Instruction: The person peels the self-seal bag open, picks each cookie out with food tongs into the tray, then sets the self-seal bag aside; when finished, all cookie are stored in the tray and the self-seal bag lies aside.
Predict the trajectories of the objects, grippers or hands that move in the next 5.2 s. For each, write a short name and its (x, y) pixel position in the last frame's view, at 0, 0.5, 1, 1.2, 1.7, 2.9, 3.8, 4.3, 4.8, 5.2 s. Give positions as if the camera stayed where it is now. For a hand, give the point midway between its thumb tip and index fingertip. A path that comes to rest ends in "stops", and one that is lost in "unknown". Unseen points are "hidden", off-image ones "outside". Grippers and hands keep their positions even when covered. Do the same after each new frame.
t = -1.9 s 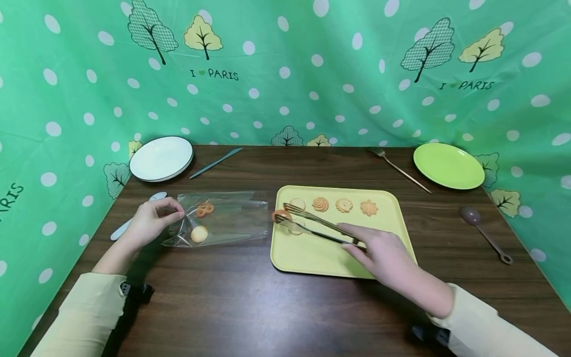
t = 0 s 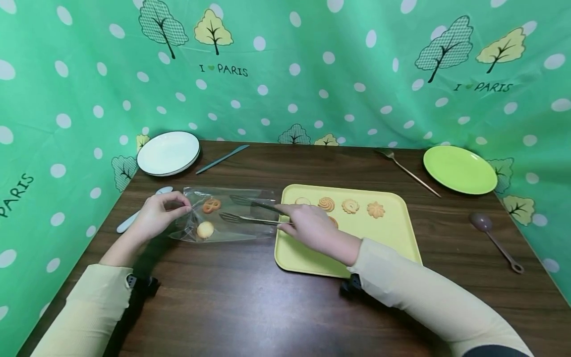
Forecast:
metal food tongs: (259, 212) (239, 211) (244, 208) (244, 208) (235, 209) (318, 221) (395, 247) (375, 236) (302, 223) (266, 218)
brown pretzel-shaped cookie: (211, 205) (211, 205) (212, 206) (212, 207) (210, 207) (281, 213) (355, 226) stops
right hand: (284, 216) (261, 212) (267, 211) (266, 212) (258, 214) (343, 231) (423, 261) (401, 250) (330, 231) (293, 221)

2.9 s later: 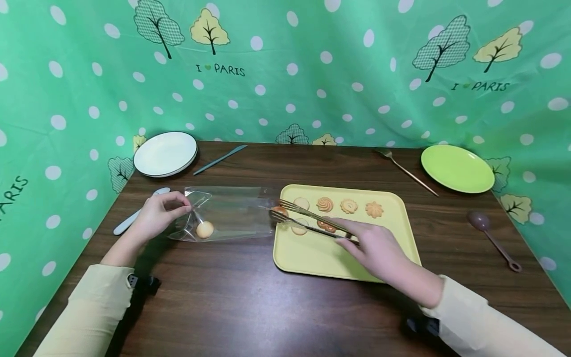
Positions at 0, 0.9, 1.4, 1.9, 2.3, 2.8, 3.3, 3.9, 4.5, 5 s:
metal food tongs: (317, 221) (394, 247) (373, 236) (300, 223) (264, 219) (241, 220) (241, 220) (241, 217) (234, 218) (247, 216)
brown pretzel-shaped cookie: (279, 213) (353, 226) stops
pale round cookie: (204, 229) (204, 229) (204, 229) (204, 229) (204, 229) (204, 229) (207, 226) (207, 220) (206, 220) (217, 217)
right hand: (342, 231) (422, 261) (399, 250) (328, 231) (291, 222) (266, 220) (267, 220) (266, 217) (260, 220) (273, 218)

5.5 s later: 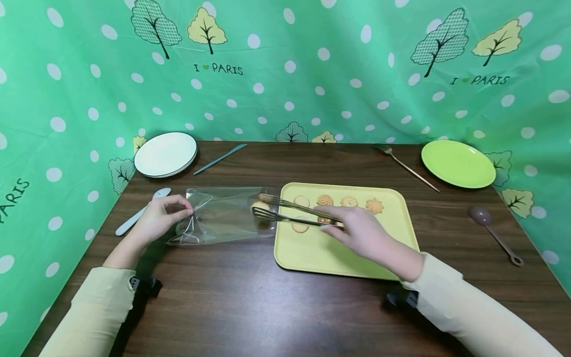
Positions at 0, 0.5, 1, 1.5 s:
metal food tongs: (297, 212) (388, 229) (424, 247) hidden
pale round cookie: (260, 208) (338, 214) (376, 225) (377, 225)
right hand: (326, 219) (415, 242) (454, 261) unknown

